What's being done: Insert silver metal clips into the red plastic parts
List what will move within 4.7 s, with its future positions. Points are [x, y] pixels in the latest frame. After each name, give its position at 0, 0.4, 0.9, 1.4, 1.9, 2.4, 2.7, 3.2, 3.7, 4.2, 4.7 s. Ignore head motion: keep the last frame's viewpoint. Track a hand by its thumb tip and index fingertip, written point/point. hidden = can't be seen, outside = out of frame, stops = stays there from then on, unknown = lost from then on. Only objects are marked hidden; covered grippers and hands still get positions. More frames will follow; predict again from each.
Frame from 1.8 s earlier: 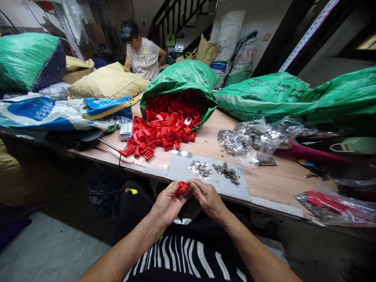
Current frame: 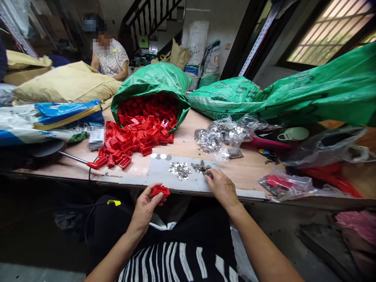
red plastic part: [161, 192] [162, 192] [162, 192] [163, 191] [168, 194] [167, 195] [168, 196] [170, 197] [171, 195] [172, 202] [167, 197]
small yellow-handled screwdriver: hidden hidden [211, 181] [208, 181] [181, 190] [180, 191] [181, 193] [185, 190] [184, 187] [183, 195] [185, 187]
left hand: [162, 192]/[162, 184] [164, 193]/[162, 185] [163, 193]/[162, 185] [166, 193]/[164, 184] [171, 198]/[172, 186] [171, 199]/[171, 187] [171, 200]/[171, 188] [174, 202]/[175, 190] [174, 200]/[174, 190] [176, 207]/[177, 196] [168, 200]/[169, 190]
right hand: [206, 176]/[205, 174] [206, 174]/[205, 174] [209, 182]/[206, 181] [204, 180]/[203, 180] [178, 191]/[177, 193] [177, 192]/[174, 194] [177, 193]/[172, 195] [176, 193]/[180, 192] [178, 191]/[182, 192] [178, 203]/[181, 199] [182, 190]/[182, 187]

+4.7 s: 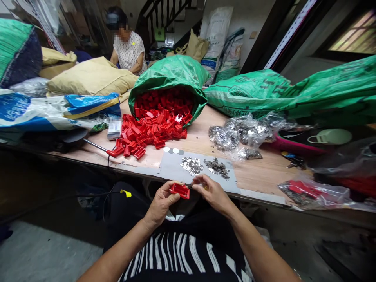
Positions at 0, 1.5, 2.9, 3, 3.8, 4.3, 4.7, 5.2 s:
red plastic part: [180, 190] [176, 185] [179, 184] [180, 185] [173, 175] stops
small yellow-handled screwdriver: [198, 183] [198, 174] [194, 180] [194, 183] [185, 179] stops
left hand: [181, 194]/[181, 184] [176, 186]/[177, 176] [181, 187]/[180, 173] [182, 188]/[180, 173] [176, 179]/[179, 168] [176, 180]/[179, 168] [176, 179]/[179, 170] [177, 180]/[176, 172]
right hand: [194, 185]/[195, 183] [196, 174]/[196, 175] [188, 181]/[190, 181] [186, 183]/[189, 183] [185, 180]/[181, 178] stops

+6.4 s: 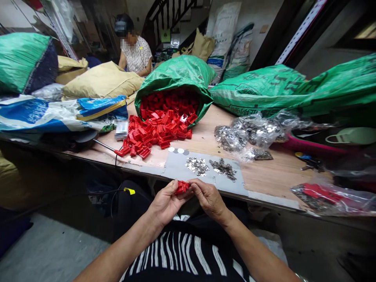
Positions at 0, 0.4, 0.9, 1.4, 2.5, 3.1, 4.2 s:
red plastic part: [183, 187] [180, 198] hidden hidden hidden hidden hidden
red plastic part: hidden hidden hidden [142, 153] [179, 177] [184, 185] [188, 197]
small yellow-handled screwdriver: [207, 180] [216, 178] [222, 173] [230, 177] [201, 178] [197, 183] [201, 191]
left hand: [178, 179]/[181, 180] [185, 195]/[182, 196] [179, 192]/[182, 190] [149, 158]/[145, 151] [183, 182]/[181, 172] [183, 190]/[188, 182] [188, 200]/[190, 194]
right hand: [191, 186]/[183, 184] [212, 179]/[210, 177] [219, 172]/[219, 173] [222, 174]/[223, 174] [197, 178]/[196, 178] [193, 183]/[190, 185] [194, 194]/[196, 192]

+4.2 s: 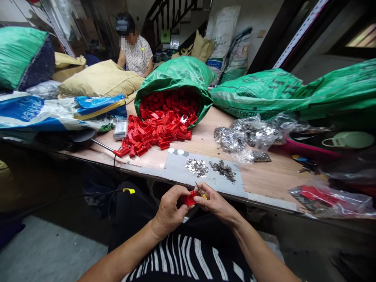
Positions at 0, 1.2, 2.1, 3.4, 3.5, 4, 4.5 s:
red plastic part: [189, 199] [184, 193] [181, 185] [183, 186] [182, 182] [181, 176] [180, 177]
small yellow-handled screwdriver: [201, 193] [199, 171] [201, 182] [199, 185] [198, 181] [192, 183] [191, 182]
left hand: [189, 203]/[191, 196] [188, 198]/[182, 188] [184, 189]/[183, 178] [190, 193]/[187, 182] [187, 188]/[186, 178] [183, 182]/[187, 172] [183, 182]/[187, 173]
right hand: [195, 196]/[196, 194] [197, 172]/[196, 173] [191, 182]/[195, 181] [191, 185]/[192, 184] [194, 182]/[191, 179] [191, 183]/[187, 182] [192, 184]/[188, 183]

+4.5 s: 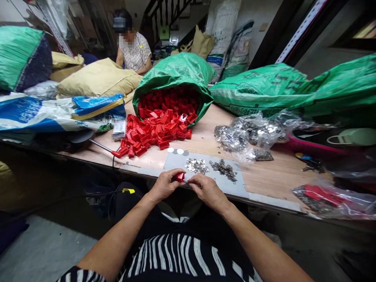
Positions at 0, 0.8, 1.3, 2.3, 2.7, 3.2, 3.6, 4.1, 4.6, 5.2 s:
red plastic part: [180, 177] [177, 177] [179, 184] [178, 197] hidden hidden hidden hidden hidden hidden
red plastic part: [164, 145] [164, 145] [164, 145] [164, 145] [164, 145] [164, 145] [163, 146] [176, 204] [183, 208] [183, 207]
small yellow-handled screwdriver: [190, 183] [197, 177] hidden hidden hidden hidden hidden hidden hidden hidden
left hand: [183, 182]/[186, 173] [181, 183]/[181, 174] [173, 177]/[174, 181] [182, 195]/[179, 195] [179, 200]/[178, 192] [181, 201]/[181, 195] [176, 193]/[178, 190] [176, 191]/[180, 193] [182, 204]/[182, 193] [183, 204]/[182, 194]
right hand: [191, 184]/[187, 183] [194, 179]/[190, 176] [186, 189]/[180, 178] [202, 183]/[197, 181] [214, 167]/[213, 162] [177, 154]/[172, 148] [169, 154]/[162, 148] [184, 203]/[176, 203] [213, 166]/[215, 164] [220, 171]/[219, 170]

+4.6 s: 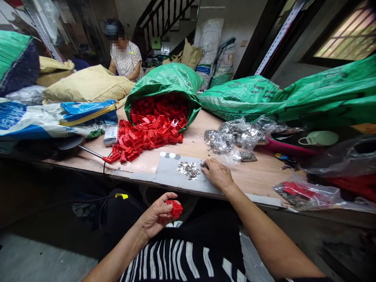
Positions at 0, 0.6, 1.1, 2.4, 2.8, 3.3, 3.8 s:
right hand: [204, 168]/[205, 166] [210, 173]/[209, 171] [213, 175]/[211, 175] [216, 182]/[216, 176] [217, 181]/[213, 177] [218, 185]/[216, 183] [218, 182]/[215, 179]

